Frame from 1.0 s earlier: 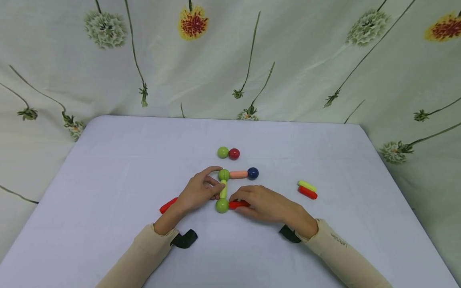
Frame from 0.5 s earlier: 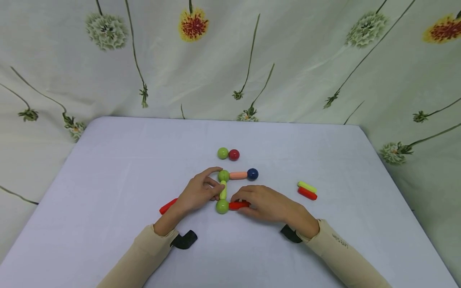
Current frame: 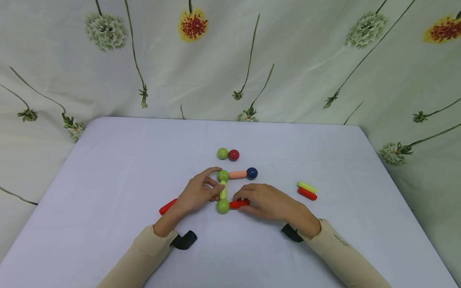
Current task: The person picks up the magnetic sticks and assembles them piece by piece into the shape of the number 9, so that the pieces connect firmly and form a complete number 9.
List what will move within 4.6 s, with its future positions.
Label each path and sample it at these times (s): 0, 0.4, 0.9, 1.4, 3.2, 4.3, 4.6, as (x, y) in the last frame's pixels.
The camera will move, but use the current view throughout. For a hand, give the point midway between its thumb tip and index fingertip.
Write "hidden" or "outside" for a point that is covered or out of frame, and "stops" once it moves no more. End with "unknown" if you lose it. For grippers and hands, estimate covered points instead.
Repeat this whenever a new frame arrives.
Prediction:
red magnetic ball: (233, 155) (233, 155) (233, 155) (233, 155) (233, 155) (242, 151) (247, 155)
left hand: (214, 178) (215, 179) (220, 203) (220, 209) stops
right hand: (228, 206) (229, 206) (229, 205) (229, 205) (225, 155) (232, 154) (235, 157)

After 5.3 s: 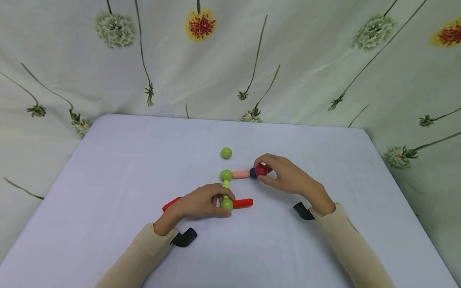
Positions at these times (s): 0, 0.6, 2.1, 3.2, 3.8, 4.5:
red magnetic ball: (261, 170) (264, 193) (260, 201) stops
right hand: (248, 174) (252, 196) (248, 203) (272, 183) (296, 184) (297, 185)

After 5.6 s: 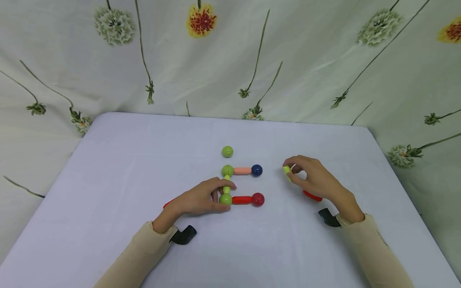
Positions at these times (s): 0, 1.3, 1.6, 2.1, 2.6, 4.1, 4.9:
yellow-green magnetic stick: (289, 174) (258, 182) stops
right hand: (276, 171) (250, 173) (250, 173) (249, 174) (249, 175) (296, 188) (289, 193)

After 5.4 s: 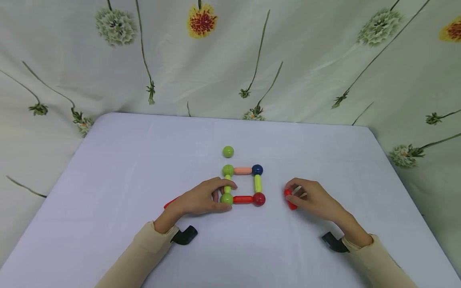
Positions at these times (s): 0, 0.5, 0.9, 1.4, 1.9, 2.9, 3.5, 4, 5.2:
red magnetic stick: (290, 199) (277, 204) (268, 213) (264, 217) (263, 216) stops
left hand: (224, 199) (224, 199) (224, 199) (224, 198) (224, 198) (224, 198) (224, 199) (224, 199) (217, 163)
right hand: (277, 196) (265, 200) (256, 202) (252, 201) (253, 199) (252, 199) (255, 195) (251, 180) (248, 180)

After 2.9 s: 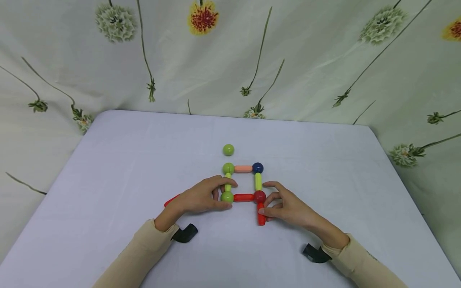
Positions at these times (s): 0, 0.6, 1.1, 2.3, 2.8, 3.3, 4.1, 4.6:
green magnetic ball: (228, 150) (228, 150) (228, 150) (228, 150) (228, 150) (230, 150) (227, 154) (235, 189)
left hand: (225, 197) (224, 197) (225, 197) (217, 162) (220, 148) (222, 150) (220, 155) (228, 190)
right hand: (252, 198) (255, 193) (252, 179) stops

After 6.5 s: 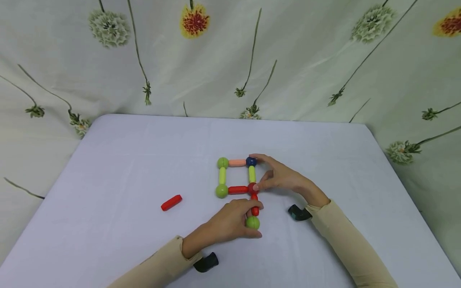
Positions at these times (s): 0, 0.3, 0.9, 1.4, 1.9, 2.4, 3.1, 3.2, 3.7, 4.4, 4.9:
left hand: (253, 222) (253, 224) (251, 222) (250, 222) (250, 221) (250, 221) (251, 218) (249, 216) (213, 204) (166, 200) (165, 201)

